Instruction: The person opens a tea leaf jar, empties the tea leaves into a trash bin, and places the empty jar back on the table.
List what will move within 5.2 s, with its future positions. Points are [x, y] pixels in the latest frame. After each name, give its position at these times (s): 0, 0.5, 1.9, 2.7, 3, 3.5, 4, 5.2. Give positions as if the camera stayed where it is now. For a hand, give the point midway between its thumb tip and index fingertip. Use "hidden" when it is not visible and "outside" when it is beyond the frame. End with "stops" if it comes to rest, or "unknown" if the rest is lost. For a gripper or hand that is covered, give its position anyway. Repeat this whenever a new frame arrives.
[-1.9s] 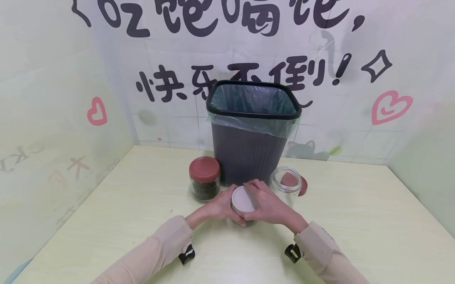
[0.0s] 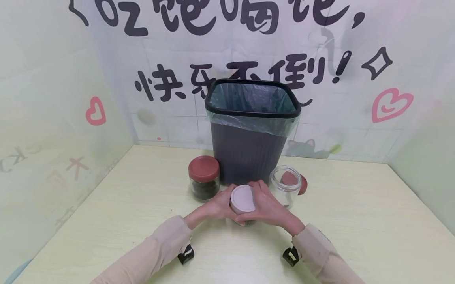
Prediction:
pale pink lid: [244, 200] [244, 199] [244, 200] [246, 197] [255, 195] [282, 220] [285, 220] [300, 210]
right hand: [236, 202] [238, 198] [235, 203] [238, 195] [244, 197] [271, 222] [278, 225] [290, 214]

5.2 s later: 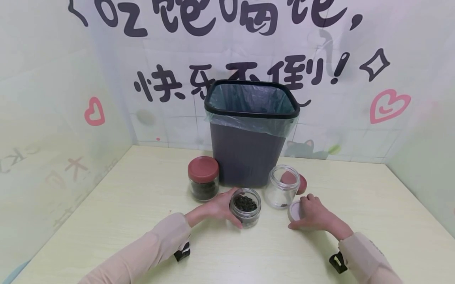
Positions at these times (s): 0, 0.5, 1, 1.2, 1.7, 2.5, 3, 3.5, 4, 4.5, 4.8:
small glass tea jar: [245, 208] [245, 208] [245, 207] [242, 205] [237, 194] [182, 134] [181, 97] [203, 71] [223, 75] [231, 78] [232, 77]
pale pink lid: [299, 211] [304, 203] [303, 201] [305, 202] stops
left hand: [236, 209] [237, 209] [236, 209] [233, 206] [231, 196] [176, 132] [174, 97] [195, 73] [213, 77] [220, 76] [219, 71]
right hand: [289, 214] [295, 207] [294, 202] [297, 197] [302, 157] [288, 106] [280, 103] [277, 106] [275, 108] [281, 106] [281, 107]

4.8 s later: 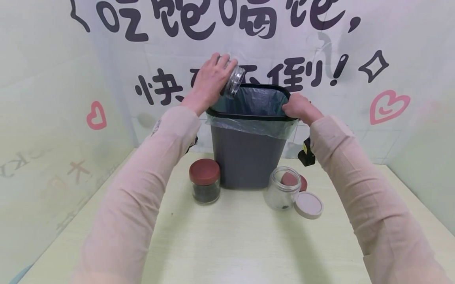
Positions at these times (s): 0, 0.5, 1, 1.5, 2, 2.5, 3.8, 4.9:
small glass tea jar: [232, 80] [235, 77] [237, 76] [239, 77] [238, 77] [236, 81] [234, 82] [221, 69]
left hand: [220, 74] [226, 66] [230, 65] [233, 69] [233, 75] [234, 85] [228, 81] [212, 68]

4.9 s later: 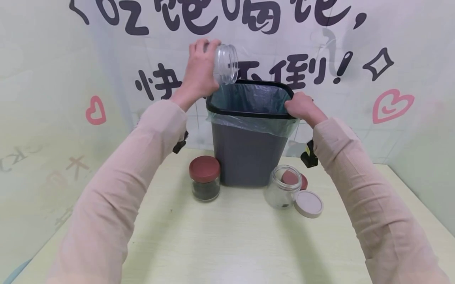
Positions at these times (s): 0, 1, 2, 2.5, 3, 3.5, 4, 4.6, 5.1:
small glass tea jar: [223, 65] [180, 78] [223, 164] [243, 187] [249, 193] [254, 196] [256, 196] [269, 196] [273, 194]
pale pink lid: [309, 204] [309, 204] [309, 204] [309, 204] [309, 204] [309, 204] [309, 204] [318, 205] [321, 206]
large empty glass jar: [284, 187] [284, 187] [284, 187] [284, 187] [284, 187] [284, 187] [284, 187] [295, 184] [299, 183]
red jar lid: [295, 181] [295, 181] [295, 181] [295, 181] [295, 181] [295, 181] [295, 181] [298, 175] [301, 173]
left hand: [213, 64] [175, 79] [218, 163] [237, 187] [242, 193] [246, 195] [247, 197] [258, 198] [261, 195]

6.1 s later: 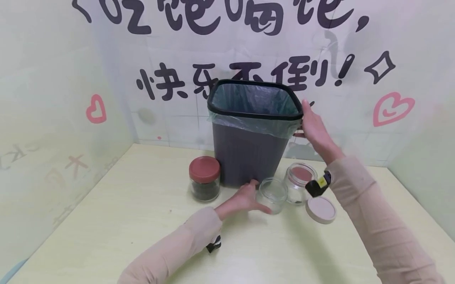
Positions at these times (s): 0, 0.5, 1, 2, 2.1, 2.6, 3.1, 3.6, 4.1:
glass tea jar with red lid: [205, 188] [205, 188] [205, 188] [205, 186] [205, 186] [211, 193] [228, 203] [235, 208] [237, 210]
red jar lid: [205, 169] [205, 169] [205, 169] [205, 168] [205, 168] [211, 175] [228, 184] [235, 188] [237, 190]
left hand: [258, 196] [241, 190] [218, 205] [195, 179] [195, 179] [202, 185] [218, 193] [230, 198] [234, 198]
right hand: [292, 108] [278, 153] [238, 177] [208, 176] [207, 176] [212, 180] [223, 188] [229, 187] [230, 187]

